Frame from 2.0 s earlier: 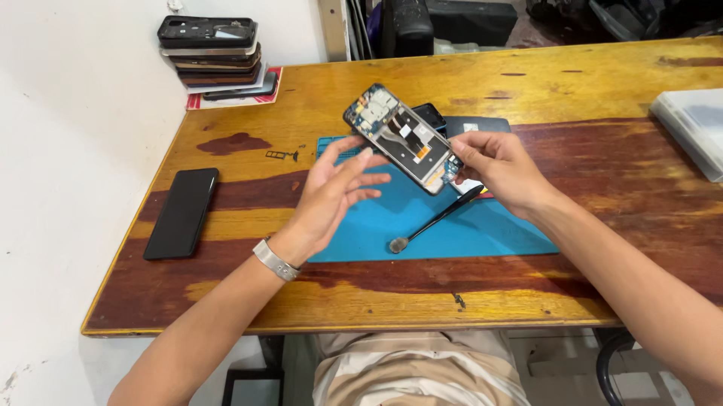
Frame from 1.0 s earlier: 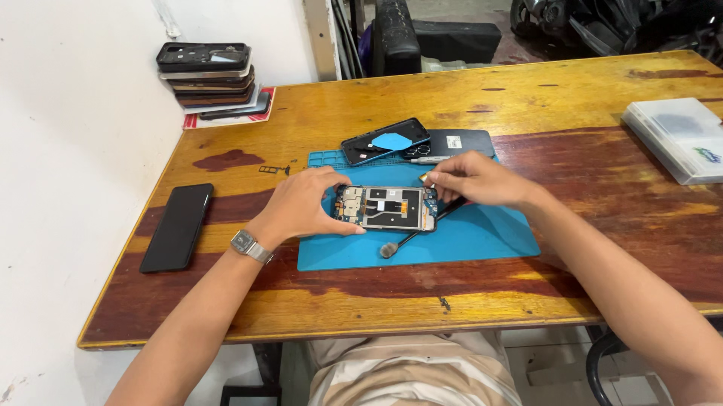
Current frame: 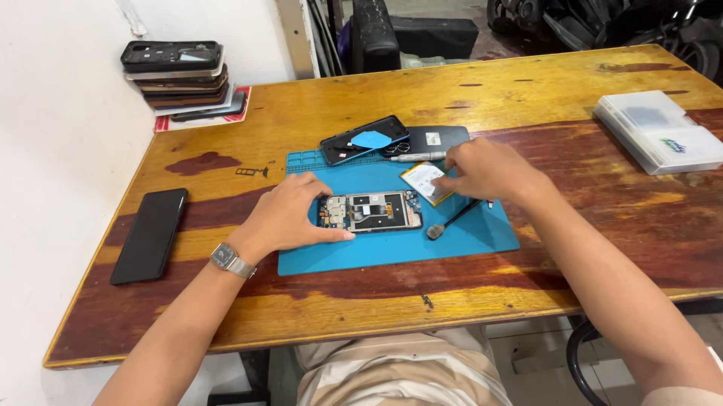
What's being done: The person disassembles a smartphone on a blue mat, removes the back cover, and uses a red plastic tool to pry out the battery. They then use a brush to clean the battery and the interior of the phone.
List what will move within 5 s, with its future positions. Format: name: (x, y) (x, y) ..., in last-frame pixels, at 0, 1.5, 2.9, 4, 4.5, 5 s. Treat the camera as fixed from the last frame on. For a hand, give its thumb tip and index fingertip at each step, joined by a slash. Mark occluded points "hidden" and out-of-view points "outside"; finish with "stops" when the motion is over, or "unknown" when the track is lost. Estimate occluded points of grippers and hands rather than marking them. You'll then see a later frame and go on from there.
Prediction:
white phone battery with yellow edges: (427, 182) (389, 172) (418, 177) (423, 190) (425, 176) (404, 153)
left hand: (347, 243)/(326, 200) (351, 240)/(348, 219) (352, 244)/(353, 203) (401, 275)/(410, 208) (401, 282)/(410, 208) (401, 274)/(401, 207)
right hand: (440, 187)/(455, 173) (415, 199)/(406, 141) (445, 203)/(427, 169) (442, 222)/(419, 185) (432, 209)/(417, 172) (407, 184)/(411, 137)

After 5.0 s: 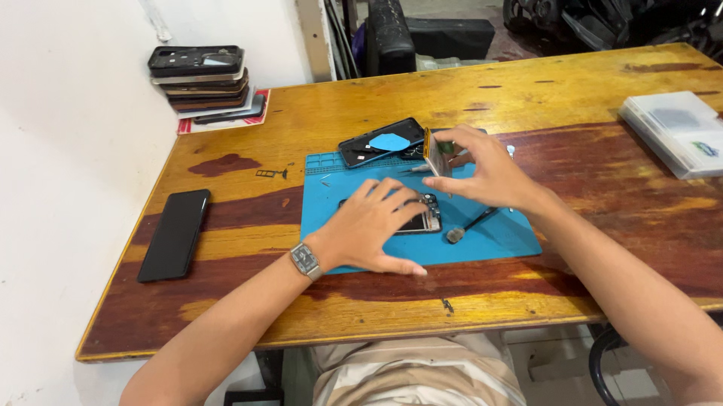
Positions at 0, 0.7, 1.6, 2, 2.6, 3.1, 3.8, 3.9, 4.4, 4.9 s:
opened smartphone chassis: (398, 215) (371, 220) (370, 219) (371, 219) (371, 219) (370, 219) (375, 223) (377, 224) (370, 224) (370, 222)
white phone battery with yellow edges: (438, 156) (398, 207) (396, 212) stops
left hand: (422, 276)/(421, 209) (361, 248)/(354, 207) (363, 243)/(353, 211) (363, 244)/(353, 211) (365, 245)/(356, 211) (362, 246)/(356, 225) (367, 241)/(353, 221) (367, 237)/(356, 226) (362, 245)/(351, 222) (358, 245)/(358, 228)
right hand: (428, 186)/(433, 139) (393, 234)/(390, 201) (394, 239)/(388, 207) (395, 238)/(391, 211) stops

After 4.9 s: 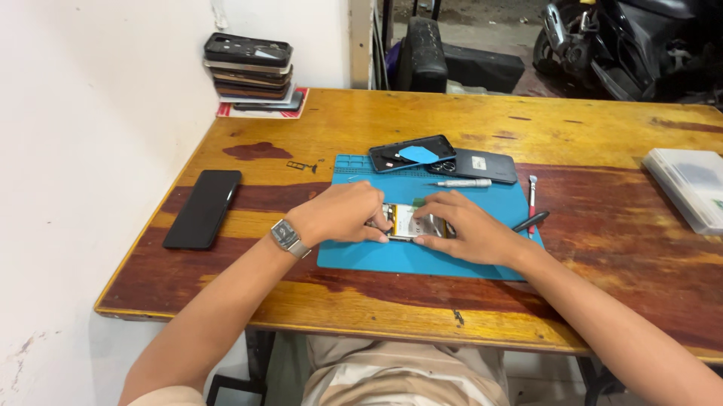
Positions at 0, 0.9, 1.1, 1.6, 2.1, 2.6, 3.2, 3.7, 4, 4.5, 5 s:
left hand: (381, 245)/(384, 229) (393, 243)/(383, 227) (391, 244)/(375, 230) (390, 243)/(385, 229) (383, 245)/(378, 210) (383, 244)/(377, 210) (384, 245)/(384, 223) (383, 240)/(372, 222) (384, 246)/(379, 225) (383, 246)/(377, 222) (383, 245)/(374, 222)
right hand: (420, 245)/(416, 220) (422, 245)/(417, 218) (420, 246)/(416, 218) (417, 251)/(401, 215) (403, 247)/(399, 217) (402, 245)/(396, 219) stops

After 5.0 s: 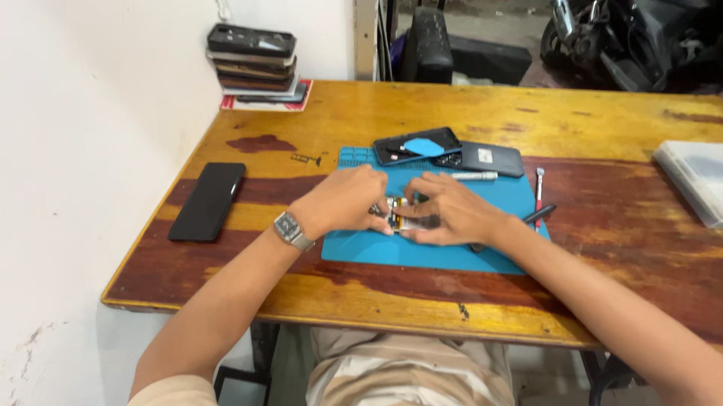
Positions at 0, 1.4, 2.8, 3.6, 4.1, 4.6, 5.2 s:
opened smartphone chassis: (395, 217) (396, 218) (422, 216) (425, 217) (421, 213) (424, 213) (420, 218)
white phone battery with yellow edges: (419, 217) (421, 219) (430, 215) (436, 216) (438, 213) (439, 212) (430, 216)
left hand: (386, 238)/(377, 215) (387, 240)/(382, 209) (425, 260)/(436, 213) (432, 277)/(451, 216) (447, 290)/(460, 224) (440, 274)/(443, 226) (402, 155)/(400, 151)
right hand: (409, 239)/(398, 216) (404, 245)/(405, 210) (460, 220)/(457, 221) (478, 219)/(465, 218) (477, 211)/(466, 208) (518, 158)/(507, 148) (477, 194)/(470, 183)

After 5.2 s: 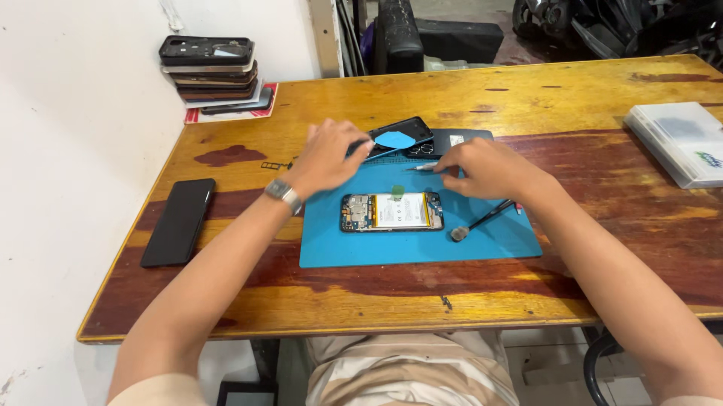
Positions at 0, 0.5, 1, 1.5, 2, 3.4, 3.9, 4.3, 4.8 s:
black and blue phone back cover: (391, 139) (391, 139) (391, 139) (391, 139) (391, 139) (391, 139) (390, 167) (391, 161) (381, 124)
small black speaker module: hidden (373, 145) (414, 175) (417, 192) (432, 197) (472, 189) stops
light blue plastic pry pick: (395, 140) (395, 140) (395, 140) (395, 140) (395, 140) (395, 140) (393, 168) (395, 162) (386, 170)
silver precision screwdriver: (429, 167) (429, 167) (429, 167) (429, 167) (429, 167) (429, 167) (446, 168) (450, 167) (443, 165)
left hand: (368, 150)/(367, 145) (375, 151)/(367, 145) (412, 178)/(408, 171) (414, 198)/(408, 192) (414, 229)/(416, 187) (343, 161)/(336, 136) (362, 183)/(342, 175) (360, 181)/(339, 173) (351, 155)/(332, 150)
right hand: (448, 181)/(441, 171) (442, 182)/(435, 171) (417, 194)/(419, 173) (419, 167)/(415, 160) (432, 181)/(422, 174) (464, 167)/(462, 149) (460, 173)/(457, 163) (464, 167)/(463, 161) (461, 179)/(472, 168)

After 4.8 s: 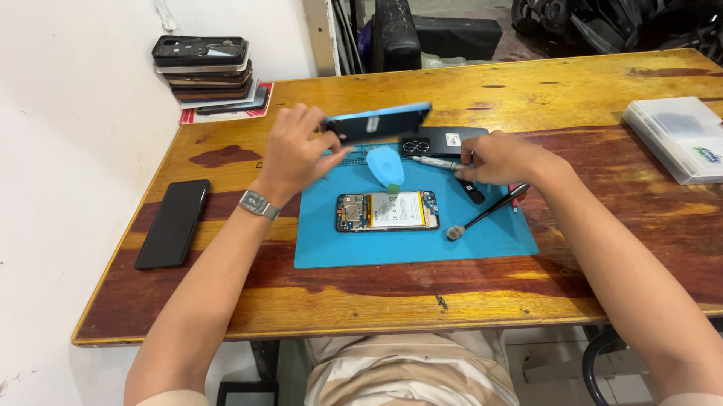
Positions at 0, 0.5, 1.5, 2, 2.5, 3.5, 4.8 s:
black and blue phone back cover: (376, 123) (350, 96) (348, 136) (356, 150) (348, 152) stops
small black speaker module: (470, 188) (470, 188) (470, 188) (470, 188) (480, 185) (439, 200) (428, 210)
left hand: (347, 154)/(328, 149) (326, 125)/(305, 128) (334, 164)/(317, 158) (346, 171)/(327, 168) (425, 256)/(430, 204) (418, 249)/(417, 208) (417, 232)/(420, 207)
right hand: (458, 178)/(469, 167) (464, 167)/(470, 156) (467, 153)/(458, 132) (459, 169)/(455, 164) (469, 187)/(479, 183) (444, 195)/(426, 176) (450, 206)/(435, 202)

